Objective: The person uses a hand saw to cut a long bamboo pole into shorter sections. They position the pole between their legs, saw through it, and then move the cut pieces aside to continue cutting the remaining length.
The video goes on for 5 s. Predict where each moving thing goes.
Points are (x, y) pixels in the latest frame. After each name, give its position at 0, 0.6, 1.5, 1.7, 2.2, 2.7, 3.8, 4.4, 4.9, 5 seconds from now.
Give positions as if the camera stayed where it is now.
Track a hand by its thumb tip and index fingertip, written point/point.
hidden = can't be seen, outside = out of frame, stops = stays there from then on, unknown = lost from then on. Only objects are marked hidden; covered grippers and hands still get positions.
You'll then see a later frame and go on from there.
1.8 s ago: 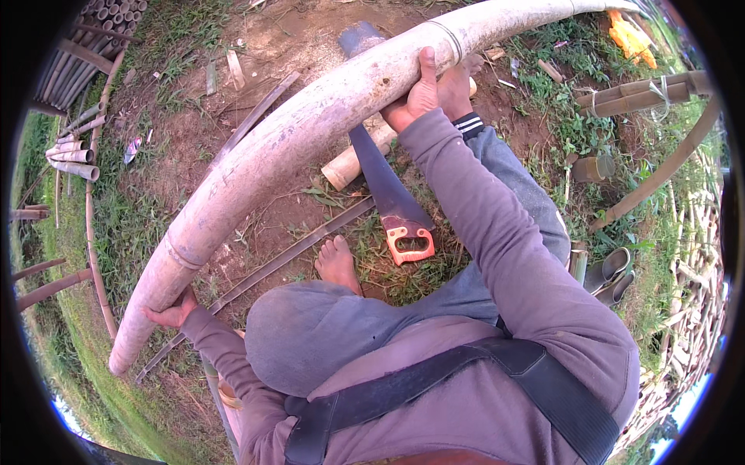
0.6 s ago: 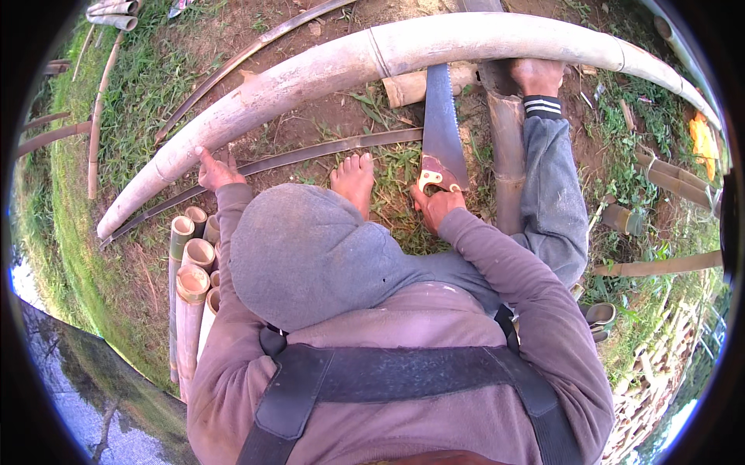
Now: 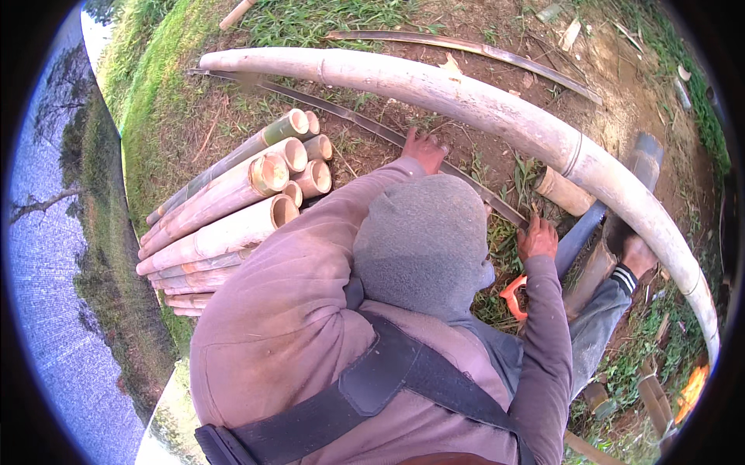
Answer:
hand saw with orange handle: (561, 258) (561, 258) (561, 258) (561, 258) (548, 256) (559, 261) (569, 296) (566, 290) (535, 309) (535, 309)
thin bamboo strip, pale on one side and dark on the other: (390, 135) (379, 128) (422, 126) (443, 121) (527, 150) (535, 141) (456, 117) (456, 125) (448, 129) (447, 126)
left hand: (440, 175)/(442, 150) (449, 173)/(458, 157) (535, 210)/(543, 184) (551, 200)/(561, 180) (534, 168)/(551, 154) (536, 158)/(551, 147) (547, 185)/(563, 161) (552, 195)/(580, 182) (552, 201)/(579, 187) (550, 202)/(578, 188)
right hand: (520, 233)/(532, 214) (553, 243)/(567, 220) (619, 258)/(633, 238) (629, 260)/(644, 243) (496, 283)/(499, 280) (497, 293)/(514, 276) (553, 341)/(574, 326) (544, 335)/(565, 317) (623, 267)/(653, 253) (621, 252)/(645, 232)

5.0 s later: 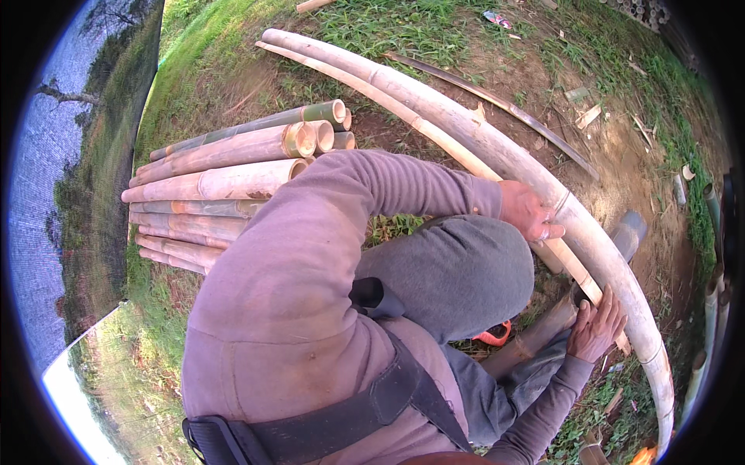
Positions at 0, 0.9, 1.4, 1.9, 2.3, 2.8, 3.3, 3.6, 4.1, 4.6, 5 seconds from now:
hand saw with orange handle: (497, 331) (497, 331) (497, 331) (497, 331) (497, 331) (498, 280) (531, 362) (585, 417) (622, 363) (623, 353) (627, 351)
thin bamboo strip, pale on one side and dark on the other: (461, 155) (460, 154) (462, 152) (475, 164) (503, 179) (531, 194) (537, 193) stops
left hand: (531, 238)/(558, 233) (531, 247)/(552, 231) (529, 239)/(549, 224) (530, 233)/(550, 217) (529, 220)/(547, 210) (526, 206)/(548, 197) stops
right hand: (586, 300)/(612, 287) (582, 296)/(602, 283) (578, 289)/(596, 278) (581, 284)/(601, 272) (578, 276)/(600, 271) (466, 319)/(470, 319) (495, 409)/(507, 406) outside/(547, 455) (568, 393)/(580, 389) (571, 393)/(583, 386) (576, 391)/(588, 385)

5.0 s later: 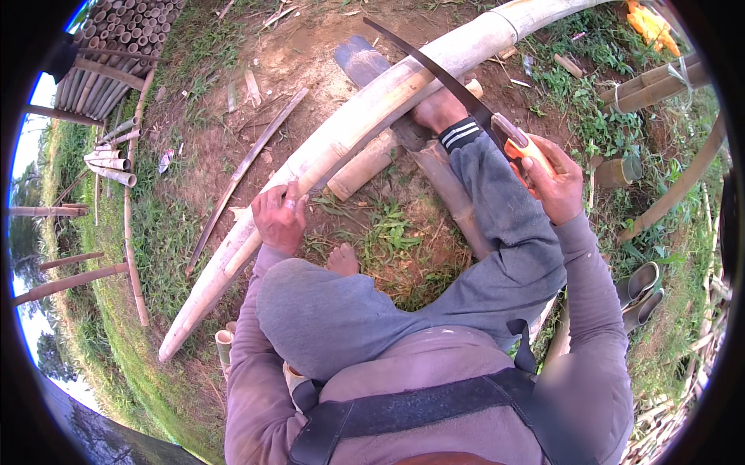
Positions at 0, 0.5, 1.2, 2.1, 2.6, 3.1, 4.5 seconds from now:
hand saw with orange handle: (468, 100) (483, 118) (530, 136) (431, 154) (400, 146) (376, 144) (361, 110)
thin bamboo strip, pale on one side and dark on the other: (292, 188) (298, 189) (296, 242) stops
left hand: (303, 199)/(295, 180) (303, 199)/(296, 179) (302, 246)/(291, 226) (277, 221)/(251, 183) (329, 158)/(301, 122) (360, 93)/(341, 99) (351, 117)/(320, 100)
right hand: (525, 160)/(525, 137) (529, 168)/(528, 146) (560, 213)/(571, 177) (493, 223)/(512, 183) (461, 206)/(474, 177) (448, 206)/(463, 173) (425, 152)/(435, 130)

